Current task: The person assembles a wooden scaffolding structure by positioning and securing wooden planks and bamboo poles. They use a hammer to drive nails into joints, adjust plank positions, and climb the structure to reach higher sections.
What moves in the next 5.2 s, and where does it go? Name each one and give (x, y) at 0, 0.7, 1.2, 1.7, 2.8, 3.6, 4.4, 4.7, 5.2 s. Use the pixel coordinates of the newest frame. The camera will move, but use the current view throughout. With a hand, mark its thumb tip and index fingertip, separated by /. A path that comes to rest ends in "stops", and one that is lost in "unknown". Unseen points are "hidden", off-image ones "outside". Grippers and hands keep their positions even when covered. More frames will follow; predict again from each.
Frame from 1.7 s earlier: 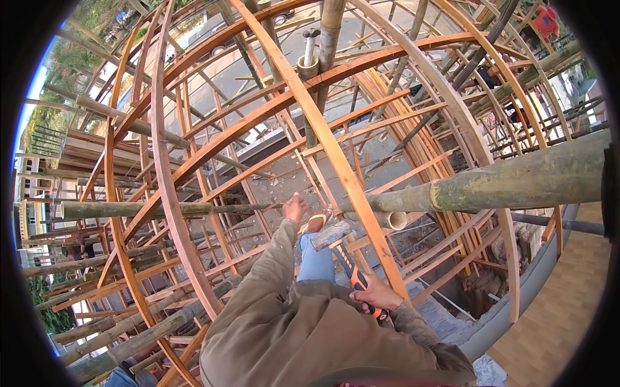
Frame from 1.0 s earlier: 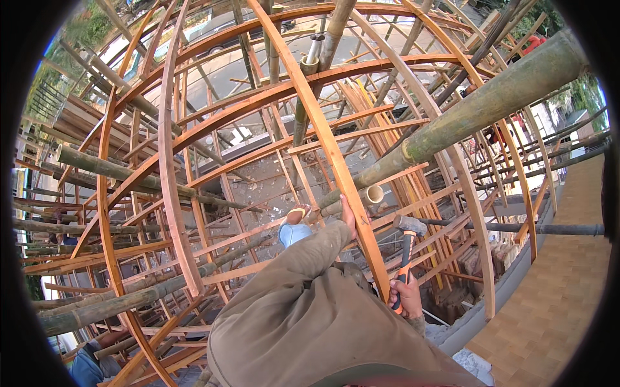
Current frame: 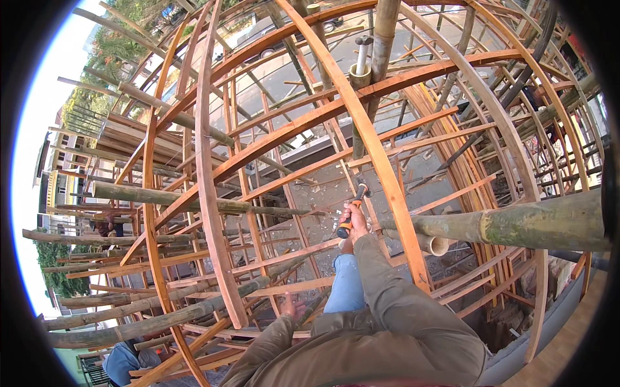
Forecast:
small sledgehammer with orange and black handle: (352, 208) (352, 183) (351, 185) (351, 185) (347, 184) (389, 310) (432, 368) (454, 381) outside
left hand: (287, 290)/(296, 296) (298, 286)/(301, 293) (293, 273)/(296, 277) (299, 285)/(300, 291) (301, 296)/(303, 304) (344, 233)/(341, 237) (422, 324)/(411, 298) (420, 323)/(412, 296) (420, 333)/(408, 305)
right hand: (345, 204)/(350, 210) (343, 174)/(347, 180) (348, 174)/(349, 178) (350, 177)/(351, 181) (338, 188)/(341, 189) (379, 335)/(380, 330) (412, 386)/(421, 381) outside outside

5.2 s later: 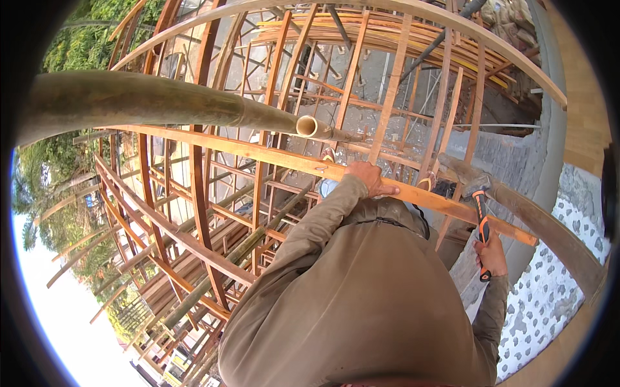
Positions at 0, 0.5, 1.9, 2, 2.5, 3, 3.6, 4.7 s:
small sledgehammer with orange and black handle: (482, 225) (469, 204) (432, 150) (416, 151) (382, 163) (354, 140) (342, 122) (348, 132)
left hand: (398, 193)/(370, 180) (401, 191)/(374, 177) (348, 183)/(339, 179) (351, 189)/(343, 188) (320, 194)/(320, 196) (324, 217)/(327, 222) (327, 224)/(332, 228) (327, 215)/(331, 219)
right hand: (477, 243)/(482, 227) (462, 219)/(465, 205) (423, 165)/(427, 154) (412, 165)/(415, 159) (381, 174)/(386, 169) (355, 149)/(359, 146) (356, 134)/(357, 120) (81, 128)/(82, 42)

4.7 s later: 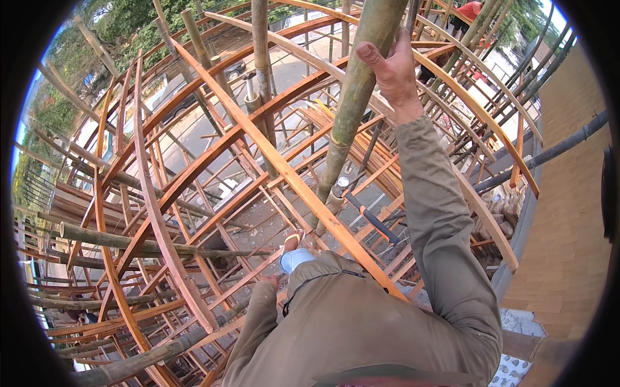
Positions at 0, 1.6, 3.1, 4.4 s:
left hand: (276, 274)/(275, 280) (216, 294)/(219, 298) (249, 268)/(243, 263) (214, 174)/(204, 177)
right hand: (355, 49)/(376, 22) (359, 38)/(367, 29) (353, 28)/(379, 12) (448, 88)/(455, 63)

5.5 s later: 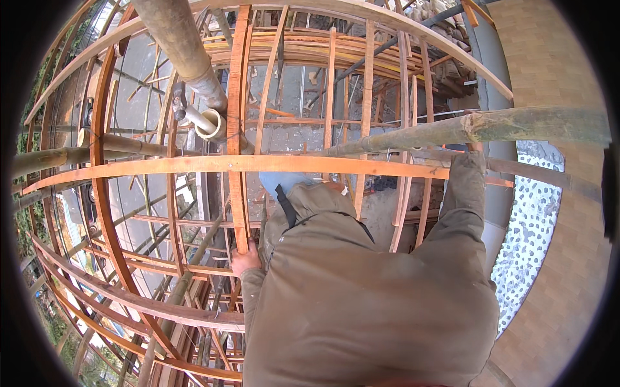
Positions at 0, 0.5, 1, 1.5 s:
small sledgehammer with orange and black handle: hidden (433, 153) (463, 177) (275, 204)
left hand: (251, 239)/(242, 253) (255, 239)/(245, 250) (258, 236)/(247, 246) (259, 232)/(248, 243)
right hand: (468, 114)/(464, 109) (434, 143)/(435, 131) (455, 159)/(460, 152) (292, 183)/(298, 179)

